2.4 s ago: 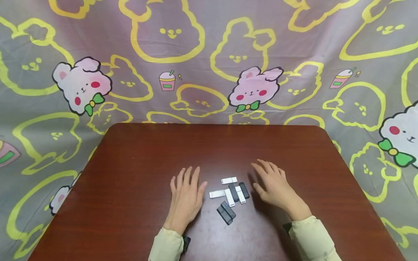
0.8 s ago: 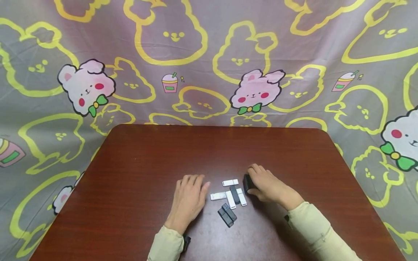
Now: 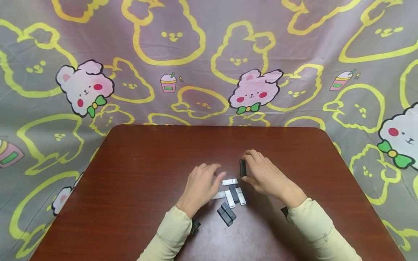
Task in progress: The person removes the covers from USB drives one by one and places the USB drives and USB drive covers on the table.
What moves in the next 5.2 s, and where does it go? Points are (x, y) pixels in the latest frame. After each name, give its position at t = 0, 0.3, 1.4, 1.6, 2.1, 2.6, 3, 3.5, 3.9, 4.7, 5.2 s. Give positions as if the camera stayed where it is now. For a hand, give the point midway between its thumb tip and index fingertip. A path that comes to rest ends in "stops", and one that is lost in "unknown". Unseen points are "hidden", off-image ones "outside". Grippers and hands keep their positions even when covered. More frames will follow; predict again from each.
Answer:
black USB drive: (243, 169) (238, 167) (236, 174) (237, 176) (240, 181) (240, 182) (248, 174) (257, 156) (266, 150) (273, 158) (274, 160)
black USB drive cap: (242, 162) (237, 159) (227, 174) (228, 176) (230, 181) (231, 182) (223, 176) (215, 170) (208, 165) (208, 165) (204, 162)
left hand: (223, 171) (230, 169) (236, 176) (237, 180) (239, 186) (236, 188) (223, 174) (212, 166) (212, 167) (212, 164) (205, 162)
right hand: (243, 169) (238, 168) (237, 177) (238, 181) (240, 187) (238, 188) (244, 174) (255, 160) (266, 154) (275, 160) (279, 151)

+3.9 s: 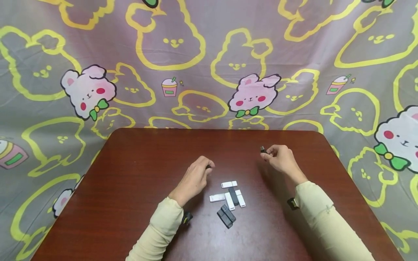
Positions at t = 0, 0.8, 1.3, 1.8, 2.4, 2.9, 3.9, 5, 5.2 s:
black USB drive: (265, 152) (272, 160) stops
black USB drive cap: (208, 167) (208, 166) (204, 163) (201, 156) (198, 155) stops
left hand: (212, 168) (211, 166) (205, 164) (202, 156) (199, 156) (198, 156) (184, 172) (183, 189) (185, 188)
right hand: (265, 156) (274, 162) (277, 153) (275, 150) (273, 155) (272, 161) (242, 160) (223, 184) (225, 181)

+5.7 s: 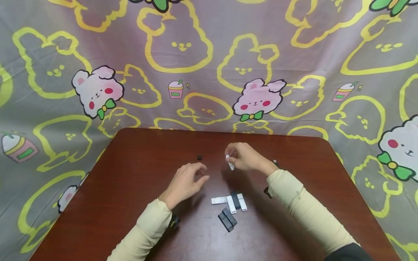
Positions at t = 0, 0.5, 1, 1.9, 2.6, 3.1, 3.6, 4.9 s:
white USB drive: (229, 160) (231, 155) (233, 154) (241, 179) (242, 181) (242, 180) (241, 179) (272, 145)
white USB drive cap: (232, 167) (231, 162) (227, 157) hidden hidden hidden hidden hidden
left hand: (208, 175) (230, 164) (233, 158) (237, 185) (235, 186) (234, 185) (227, 178) (212, 167)
right hand: (227, 159) (231, 151) (237, 152) (240, 185) (240, 190) (240, 190) (239, 183) (274, 151)

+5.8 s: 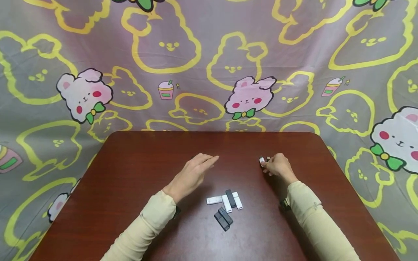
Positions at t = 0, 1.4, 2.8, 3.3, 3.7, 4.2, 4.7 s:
white USB drive cap: hidden (198, 146) (200, 156) stops
left hand: (212, 163) (200, 147) (202, 157) (201, 157) (199, 153) (187, 163) (179, 181)
right hand: (264, 167) (268, 152) (252, 165) (254, 164) (254, 161) (241, 165) (230, 187)

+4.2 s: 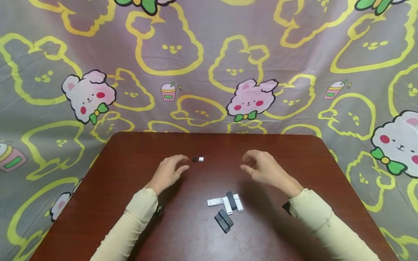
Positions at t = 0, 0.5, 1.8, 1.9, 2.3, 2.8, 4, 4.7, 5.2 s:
black USB drive: (233, 202) (233, 202) (230, 196) (230, 193) (230, 180) (228, 172) (233, 174) stops
black USB drive cap: (230, 194) (230, 194) (229, 188) (229, 184) (229, 172) (227, 164) (225, 171) (226, 172) hidden
left hand: (188, 164) (180, 182) (183, 189) (184, 188) (196, 179) (215, 169) (231, 176) (230, 176) (222, 170)
right hand: (242, 167) (231, 188) (229, 196) (228, 192) (229, 181) (226, 172) (228, 181) (227, 179) (228, 174)

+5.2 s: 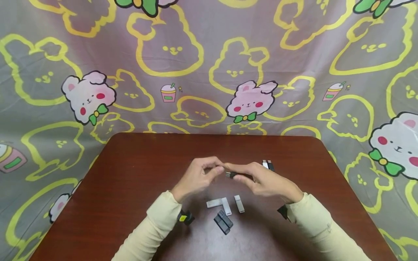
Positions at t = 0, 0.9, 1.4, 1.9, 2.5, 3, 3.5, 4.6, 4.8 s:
black USB drive: (235, 175) (254, 141) (261, 145) (260, 154) (258, 167) (260, 167) (260, 168) hidden hidden
left hand: (222, 171) (211, 161) (210, 166) (210, 166) (211, 171) (213, 171) (207, 159) (211, 156) (211, 159)
right hand: (228, 175) (255, 147) (263, 151) (262, 160) (259, 172) (262, 174) (263, 165) (251, 166) (249, 168)

